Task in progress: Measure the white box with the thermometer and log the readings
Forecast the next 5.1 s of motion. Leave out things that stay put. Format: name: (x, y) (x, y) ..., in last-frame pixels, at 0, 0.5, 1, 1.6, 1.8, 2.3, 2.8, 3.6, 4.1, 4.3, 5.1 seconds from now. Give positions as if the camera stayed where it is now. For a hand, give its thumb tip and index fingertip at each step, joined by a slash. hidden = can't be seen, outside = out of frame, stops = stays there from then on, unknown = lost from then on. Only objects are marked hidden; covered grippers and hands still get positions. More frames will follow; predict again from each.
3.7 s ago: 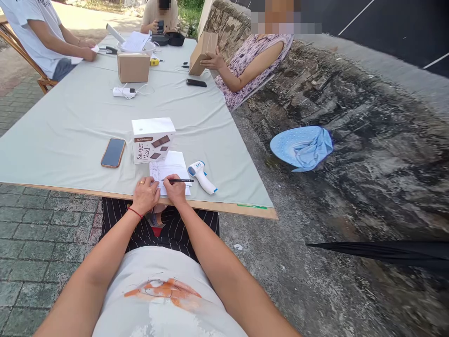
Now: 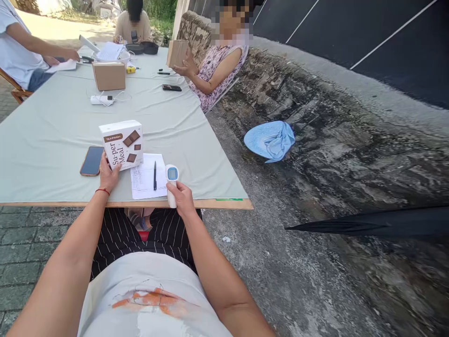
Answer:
white and blue infrared thermometer: (172, 182) (183, 174) (185, 180) stops
black pen: (155, 176) (155, 176) (154, 180) (159, 186) stops
right hand: (167, 182)/(165, 183) (179, 179)/(184, 169) (159, 174)/(154, 175) (150, 183)/(149, 183) stops

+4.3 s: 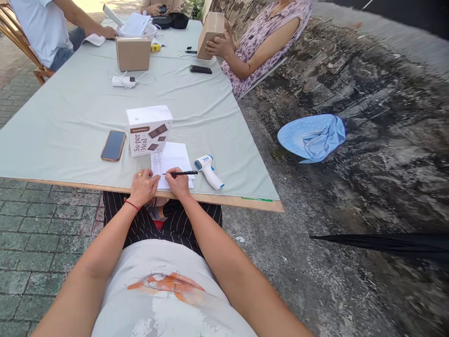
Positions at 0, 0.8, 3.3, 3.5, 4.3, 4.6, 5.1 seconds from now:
white and blue infrared thermometer: (208, 170) (208, 170) (159, 138) (159, 138) (187, 175) (189, 170) (207, 164)
black pen: (181, 173) (182, 173) hidden hidden (195, 157) stops
right hand: (168, 174)/(167, 174) (168, 174)/(167, 175) (155, 141)/(156, 147) (154, 141)/(157, 148) (177, 179)/(174, 182) (183, 175)/(183, 170) (201, 170)/(208, 166)

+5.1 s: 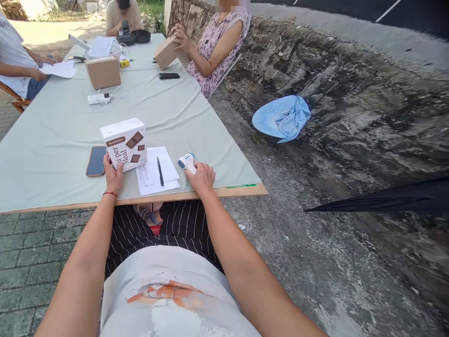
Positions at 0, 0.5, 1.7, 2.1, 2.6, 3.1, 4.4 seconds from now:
white Super Meal box: (124, 145) (129, 147) (133, 148) stops
black pen: (160, 171) (155, 169) (150, 186) (149, 187) (150, 186) stops
left hand: (122, 163)/(109, 154) (123, 166)/(116, 162) (148, 184)/(136, 179) stops
right hand: (187, 171)/(192, 166) (162, 172)/(158, 163) (155, 182)/(155, 183) stops

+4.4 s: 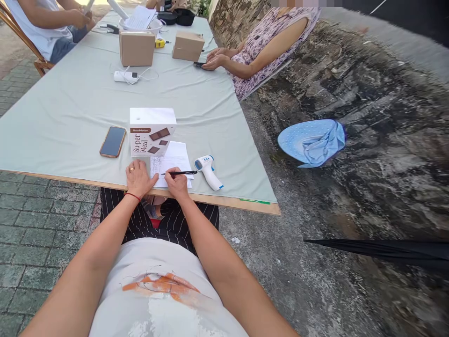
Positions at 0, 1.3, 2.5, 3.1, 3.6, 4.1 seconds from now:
white and blue infrared thermometer: (208, 171) (208, 171) (207, 166) (174, 142) (170, 140) (165, 138)
black pen: (180, 172) (181, 173) (175, 165) stops
left hand: (155, 174)/(145, 166) (155, 174)/(146, 166) (147, 154)/(135, 136) (138, 144)/(137, 138) (139, 146)/(137, 139) (141, 147)/(138, 140)
right hand: (167, 173)/(166, 174) (168, 173)/(167, 174) (198, 170)/(209, 164) (171, 145)/(170, 153) unknown

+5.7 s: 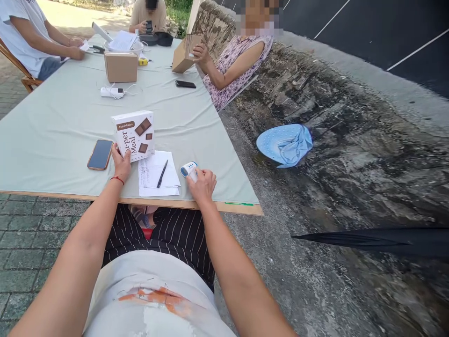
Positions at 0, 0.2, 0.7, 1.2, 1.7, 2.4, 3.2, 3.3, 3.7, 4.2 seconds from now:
black pen: (162, 174) (162, 174) (158, 176) (168, 186) (163, 187) stops
left hand: (129, 149)/(118, 140) (129, 151)/(119, 141) (141, 183)/(134, 174) (145, 184)/(135, 174) stops
right hand: (188, 176)/(193, 170) (173, 172)/(168, 166) (166, 174)/(163, 174) (157, 184)/(156, 182) stops

